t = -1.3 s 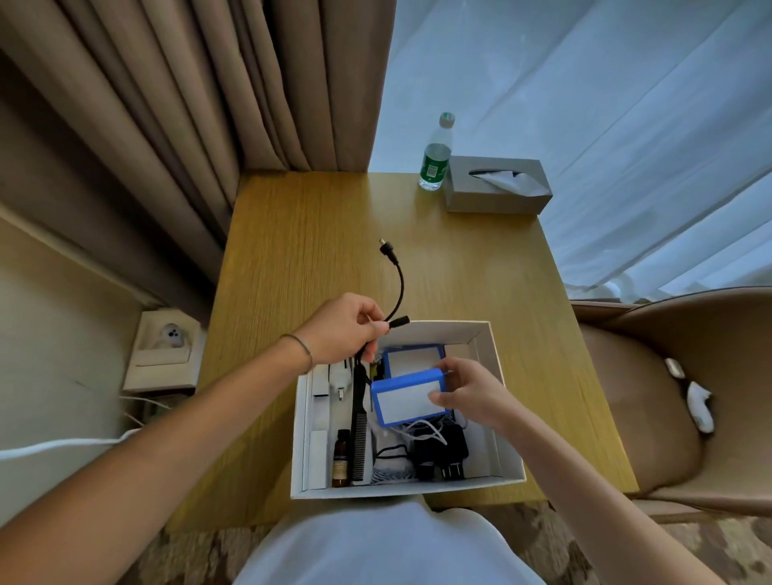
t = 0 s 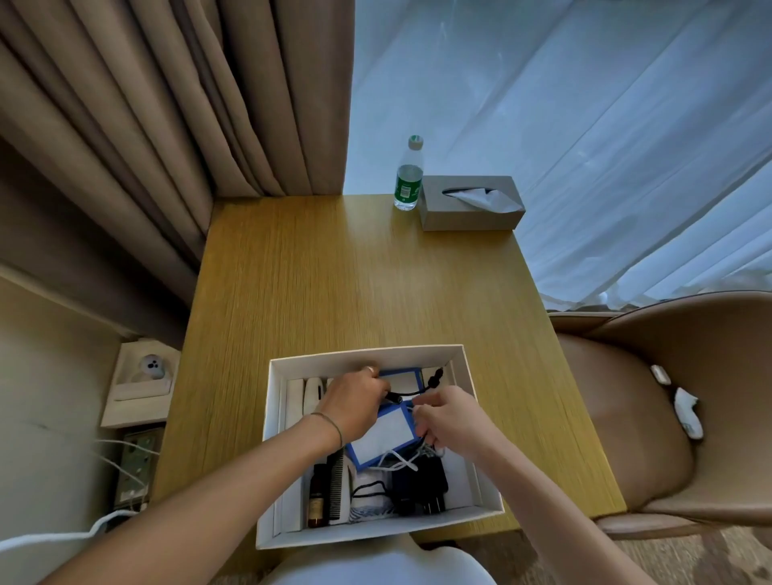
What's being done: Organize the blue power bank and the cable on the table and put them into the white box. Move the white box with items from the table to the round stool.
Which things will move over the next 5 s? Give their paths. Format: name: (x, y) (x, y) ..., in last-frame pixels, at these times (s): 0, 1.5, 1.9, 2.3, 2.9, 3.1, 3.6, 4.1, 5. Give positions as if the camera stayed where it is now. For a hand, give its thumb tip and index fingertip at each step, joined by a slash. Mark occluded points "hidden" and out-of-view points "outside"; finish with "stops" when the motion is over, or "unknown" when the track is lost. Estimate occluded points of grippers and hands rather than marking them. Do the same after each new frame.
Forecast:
white cardboard box: (376, 446) (376, 446) (376, 446) (376, 446) (376, 446) (376, 446) (376, 446) (380, 440) (398, 445)
blue power bank with white label: (382, 437) (380, 433) (380, 433) (380, 433) (380, 433) (380, 433) (380, 433) (380, 433) (402, 444)
black cable: (408, 393) (379, 387) (379, 387) (379, 387) (379, 387) (379, 387) (379, 387) (379, 387) (419, 392)
small brown bottle with black cap: hidden (357, 364) (343, 338) (327, 384) (313, 457) (310, 455) (313, 458) (313, 458) (327, 438)
left hand: (379, 389)/(384, 393) (288, 336)/(306, 346) (288, 333)/(306, 346) (287, 335)/(304, 352) (283, 335)/(301, 351) (284, 336)/(301, 351) (256, 365)/(256, 355) (289, 430)/(261, 472) (298, 393)/(276, 430)
right hand: (421, 407)/(411, 409) (349, 354)/(351, 347) (331, 333)/(348, 332) (317, 375)/(330, 381) (315, 446)/(326, 454) (311, 441)/(321, 450) (370, 392)/(377, 423) (464, 401)/(492, 423) (514, 448)/(523, 497)

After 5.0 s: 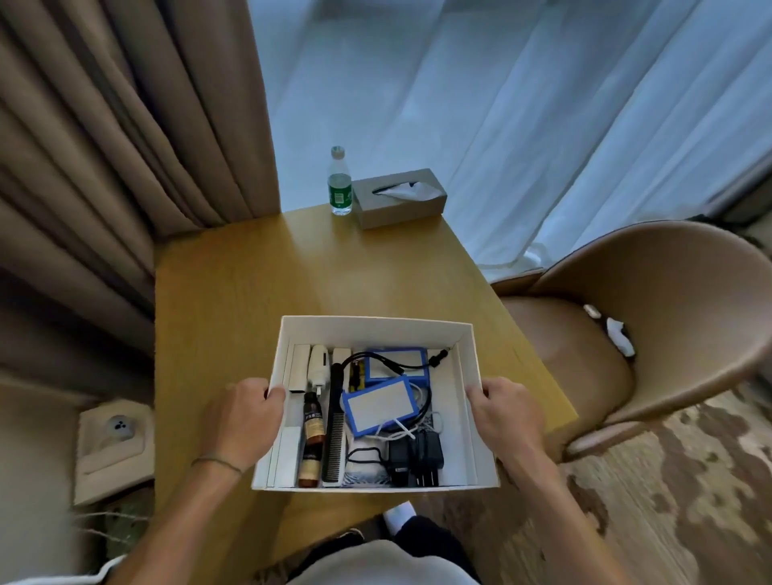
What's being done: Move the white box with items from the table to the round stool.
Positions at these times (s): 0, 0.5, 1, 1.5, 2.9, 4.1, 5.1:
white cardboard box: (376, 405) (418, 480) outside outside hidden hidden hidden
blue power bank with white label: (380, 405) (418, 484) outside outside hidden hidden hidden
black cable: (386, 361) (447, 434) outside outside hidden hidden hidden
small brown bottle with black cap: (314, 419) (343, 457) outside outside hidden hidden hidden
left hand: (279, 385)/(266, 417) (323, 401)/(300, 437) outside outside unknown
right hand: (471, 381)/(484, 415) (547, 527)/(543, 582) outside unknown

